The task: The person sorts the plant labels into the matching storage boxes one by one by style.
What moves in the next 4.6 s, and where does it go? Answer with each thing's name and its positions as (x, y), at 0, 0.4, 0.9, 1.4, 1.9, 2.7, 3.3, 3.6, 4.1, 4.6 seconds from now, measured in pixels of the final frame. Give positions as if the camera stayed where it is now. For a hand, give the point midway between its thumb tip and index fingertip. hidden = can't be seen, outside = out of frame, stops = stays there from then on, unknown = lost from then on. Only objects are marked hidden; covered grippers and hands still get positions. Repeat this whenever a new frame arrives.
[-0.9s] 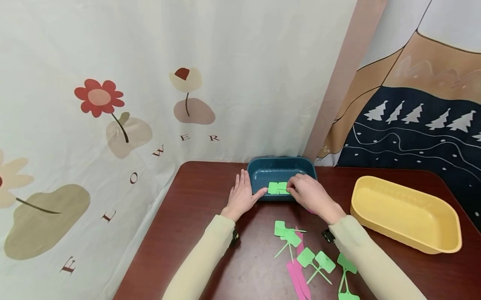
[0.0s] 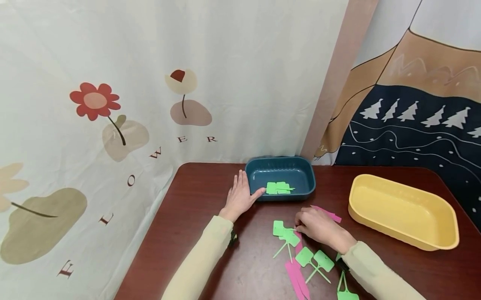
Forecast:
green T-shaped plant label: (282, 227) (282, 227) (282, 228) (282, 224) (288, 208) (279, 183) (275, 184) (273, 185) stops
right hand: (290, 229) (292, 232) (293, 232) (294, 227) (302, 214) (290, 186) (284, 186) (283, 185) (282, 185) (291, 181)

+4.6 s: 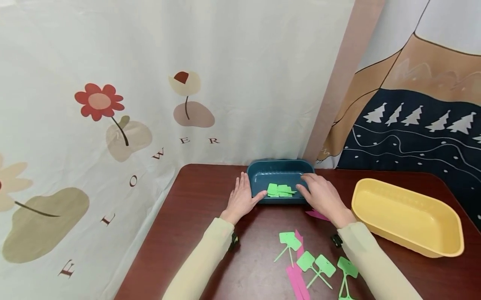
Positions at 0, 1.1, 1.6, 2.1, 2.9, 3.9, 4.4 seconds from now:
yellow storage box: (407, 217) (407, 217) (406, 216) (399, 213) (356, 189) stops
right hand: (294, 183) (368, 194) (423, 202) (436, 208) (388, 179) unknown

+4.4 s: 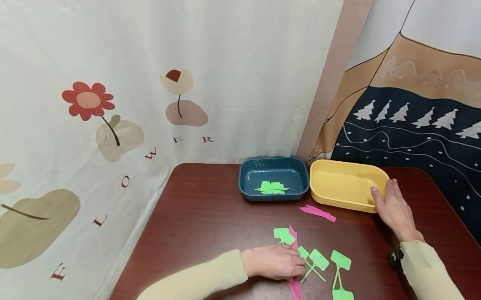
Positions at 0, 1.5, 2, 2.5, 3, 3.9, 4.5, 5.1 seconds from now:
pink pointed plant label: (295, 280) (338, 188) (340, 188) (331, 194) stops
left hand: (290, 277) (332, 190) (335, 188) (329, 187) (306, 187) (261, 200) (243, 203) (238, 203)

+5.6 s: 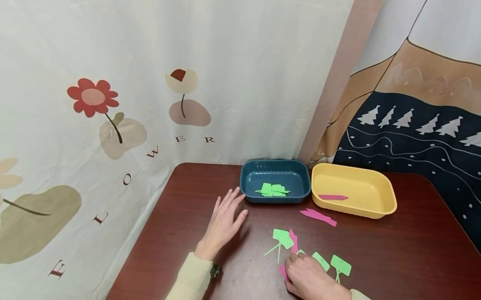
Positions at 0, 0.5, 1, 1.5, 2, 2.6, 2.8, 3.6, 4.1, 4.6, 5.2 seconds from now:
pink pointed plant label: (291, 282) (293, 275) (294, 263) (320, 239) (344, 210) (342, 195) (340, 194) (334, 200) stops
left hand: (239, 204) (240, 204) (262, 200) (294, 208) (308, 205) (312, 207) unknown
right hand: (283, 276) (284, 274) (285, 266) (313, 241) (337, 211) (338, 196) (335, 194) (329, 200) (331, 196) (306, 224) (286, 247)

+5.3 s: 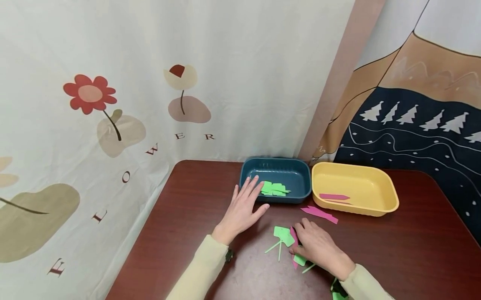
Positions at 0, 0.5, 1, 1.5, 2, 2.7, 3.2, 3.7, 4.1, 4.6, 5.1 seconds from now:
pink pointed plant label: (295, 239) (297, 237) (298, 233) (299, 232) (304, 225) (336, 208) (345, 198) (345, 190) (339, 191) (336, 194) (337, 199)
left hand: (260, 194) (256, 200) (255, 201) (255, 202) (262, 202) (286, 203) (300, 201) (307, 201) unknown
right hand: (287, 245) (289, 243) (291, 236) (293, 234) (296, 225) (327, 207) (339, 200) (338, 190) (332, 191) (328, 193) (330, 187)

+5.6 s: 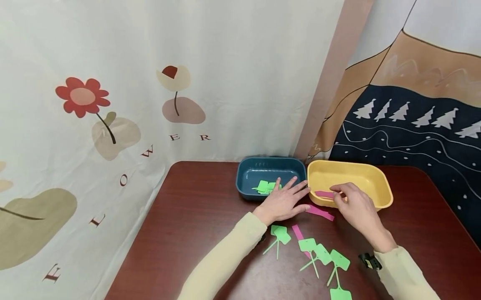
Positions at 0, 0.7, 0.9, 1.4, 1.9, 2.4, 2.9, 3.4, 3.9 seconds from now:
pink pointed plant label: (301, 239) (301, 239) (301, 239) (300, 239) (300, 238) (300, 236) (299, 236) (300, 229) (311, 215)
left hand: (304, 198) (289, 197) (283, 197) (279, 199) (277, 201) (275, 201) (273, 200) (272, 200) (278, 200)
right hand: (327, 193) (306, 217) (300, 223) (293, 236) (294, 238) (295, 239) (290, 236) (290, 231) (303, 216)

